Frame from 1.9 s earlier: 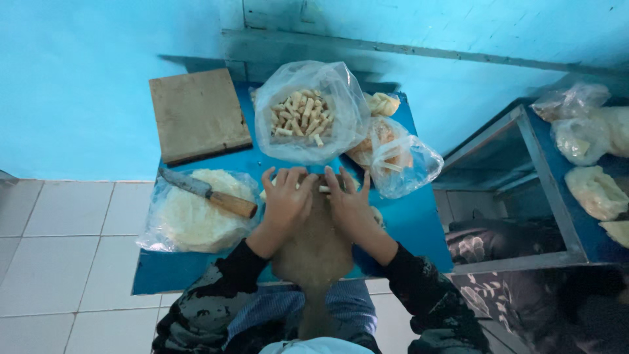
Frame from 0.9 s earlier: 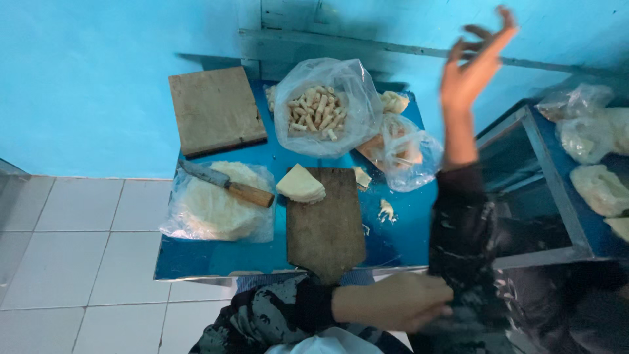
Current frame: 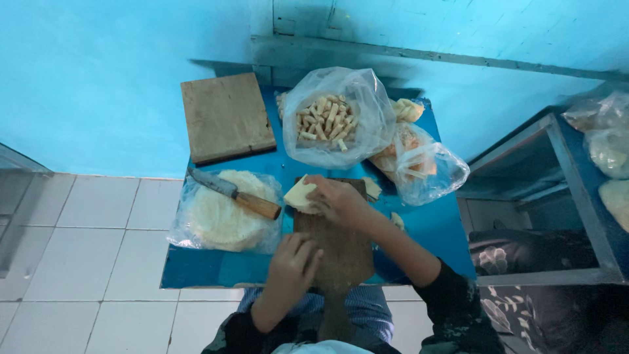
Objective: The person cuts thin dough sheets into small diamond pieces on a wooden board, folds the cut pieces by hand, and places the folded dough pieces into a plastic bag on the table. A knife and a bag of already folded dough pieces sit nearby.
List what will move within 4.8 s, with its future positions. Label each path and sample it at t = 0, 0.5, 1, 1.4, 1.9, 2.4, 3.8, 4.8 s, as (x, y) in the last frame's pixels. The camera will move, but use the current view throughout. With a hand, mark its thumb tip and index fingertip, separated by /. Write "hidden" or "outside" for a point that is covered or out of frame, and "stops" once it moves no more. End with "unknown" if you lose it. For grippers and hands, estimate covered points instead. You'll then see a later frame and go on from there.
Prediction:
small stack of dough wedges: (300, 195) (298, 194) (311, 184) (319, 219) (325, 239) (326, 244) (322, 234) (304, 246)
thin dough wedge sheet: hidden hidden hidden hidden hidden (343, 236) (347, 211) (347, 211)
left hand: (321, 254)/(315, 244) (314, 240)/(308, 220) (318, 239)/(307, 212) (321, 238)/(320, 224) (331, 251)/(330, 239) (322, 253)/(328, 247) (320, 256)/(328, 247) (297, 249)/(306, 245)
right hand: (314, 205)/(308, 184) (303, 207)/(295, 179) (317, 184)/(322, 162) (331, 236)/(344, 220) (340, 245)/(349, 213) (355, 232)/(362, 210) (326, 267)/(333, 247) (354, 234)/(351, 227)

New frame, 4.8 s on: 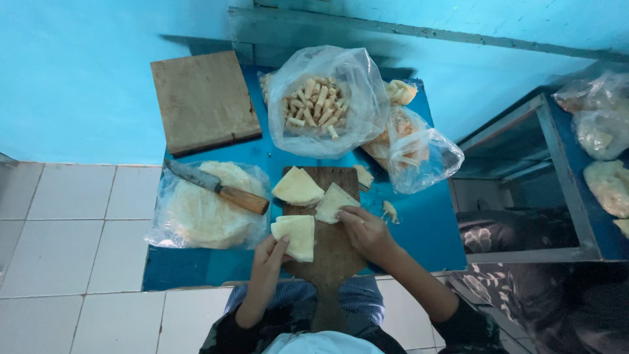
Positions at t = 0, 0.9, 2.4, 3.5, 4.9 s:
small stack of dough wedges: (295, 237) (315, 235) (307, 239) (316, 249) (310, 250)
thin dough wedge sheet: hidden hidden hidden (343, 234) (333, 213)
left hand: (286, 237)/(296, 232) (314, 251)/(321, 238) (304, 252)/(308, 236) (306, 247)/(302, 224) (317, 238)/(313, 231)
right hand: (345, 221)/(341, 214) (323, 253)/(329, 235) (362, 206)/(362, 190) (359, 230)/(363, 213) (333, 239)/(341, 215)

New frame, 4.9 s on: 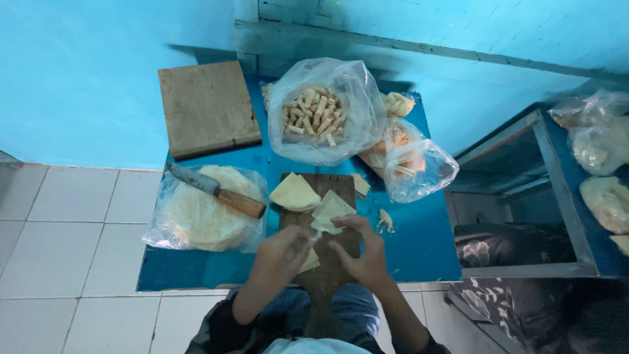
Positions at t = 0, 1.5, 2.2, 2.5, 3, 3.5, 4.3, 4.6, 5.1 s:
small stack of dough wedges: (306, 257) (300, 248) (300, 255) (305, 251) (309, 247) (307, 248) (291, 248) stops
thin dough wedge sheet: hidden hidden (314, 247) (317, 248) (321, 245) (322, 244) (338, 267) (333, 235) (332, 240)
left hand: (314, 245)/(310, 238) (302, 264)/(299, 260) (313, 274)/(307, 259) (316, 268)/(313, 258) (320, 266)/(318, 255) (322, 260)/(318, 252) (323, 266)/(329, 264) (322, 245)/(317, 226) (320, 248)/(314, 220)
right hand: (329, 246)/(338, 223) (329, 265)/(327, 252) (322, 263)/(341, 239) (327, 268)/(342, 241) (331, 266)/(346, 240) (330, 263)/(350, 237) (353, 268)/(367, 253) (347, 242)/(360, 233) (346, 248)/(359, 242)

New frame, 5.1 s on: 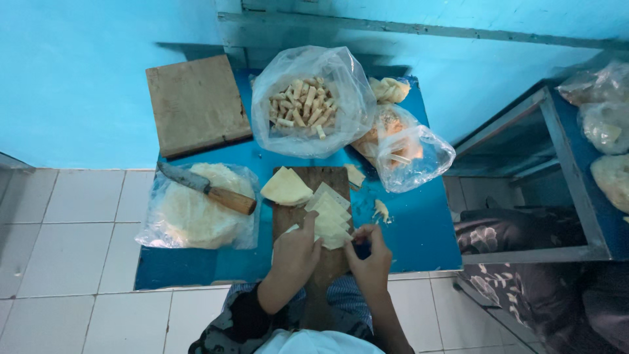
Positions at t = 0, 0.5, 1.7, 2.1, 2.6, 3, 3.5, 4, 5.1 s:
small stack of dough wedges: (287, 239) (297, 247) (296, 260) (290, 240) (290, 240) (290, 240) (292, 243) stops
thin dough wedge sheet: hidden hidden (350, 251) (326, 267) (333, 240) stops
left hand: (320, 241)/(313, 213) (318, 237)/(313, 208) (296, 242)/(314, 241) (334, 274)/(328, 268) (324, 247)/(320, 230) (318, 246)/(312, 230) (326, 256)/(321, 236) (334, 266)/(329, 241) (335, 255)/(330, 249)
right hand: (346, 240)/(359, 233) (322, 267)/(340, 243) (365, 258)/(379, 244) (362, 268)/(363, 238) (350, 249)/(369, 226) (346, 248)/(365, 226) (330, 268)/(349, 248) (339, 264)/(358, 237) (345, 259)/(373, 231)

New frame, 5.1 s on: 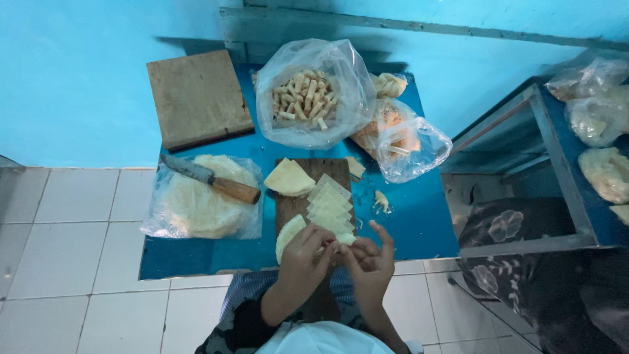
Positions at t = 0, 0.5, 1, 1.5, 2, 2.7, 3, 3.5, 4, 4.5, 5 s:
thin dough wedge sheet: (342, 240) (340, 239) (336, 240) (333, 238) (345, 251) (332, 236) stops
left hand: (336, 246)/(331, 240) (335, 252)/(331, 243) (331, 245)/(328, 242) (315, 234)/(316, 230) (296, 234)/(306, 238) (323, 247)/(320, 225) (319, 253)/(313, 223) (318, 256)/(310, 223) (303, 248)/(299, 239) (297, 247)/(291, 239) (316, 267)/(319, 258)
right hand: (345, 251)/(372, 224) (345, 249)/(370, 222) (347, 247)/(367, 221) (348, 243)/(364, 219) (360, 252)/(376, 235) (345, 243)/(363, 230) (344, 249)/(361, 234) (345, 256)/(365, 234) (340, 260)/(352, 234) (323, 256)/(328, 248) (355, 242)/(365, 225)

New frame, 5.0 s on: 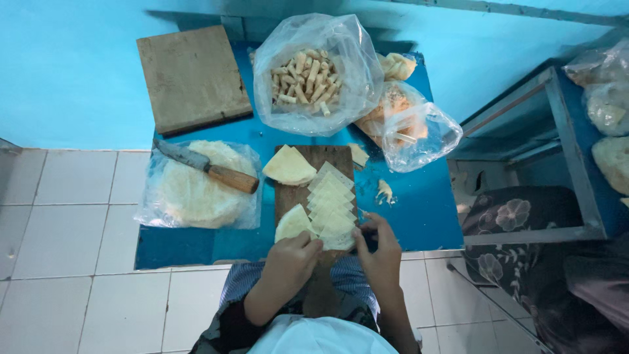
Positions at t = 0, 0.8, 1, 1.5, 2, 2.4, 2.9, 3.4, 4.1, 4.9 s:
small stack of dough wedges: (293, 225) (293, 225) (293, 225) (293, 225) (293, 225) (298, 224) (296, 170) stops
left hand: (316, 255)/(319, 246) (311, 252)/(314, 239) (315, 251)/(315, 232) (325, 242)/(333, 220) (315, 254)/(322, 246) (295, 231)/(288, 211) (292, 174)/(278, 154) (297, 206)/(290, 192) (326, 240)/(321, 218) (329, 242)/(325, 224)
right hand: (356, 231)/(367, 214) (351, 234)/(360, 219) (353, 236)/(363, 220) (348, 243)/(361, 223) (355, 245)/(366, 230) (376, 246)/(380, 232) (385, 227)/(393, 210) (390, 213)/(379, 188) (362, 243)/(340, 224) (356, 232)/(339, 217)

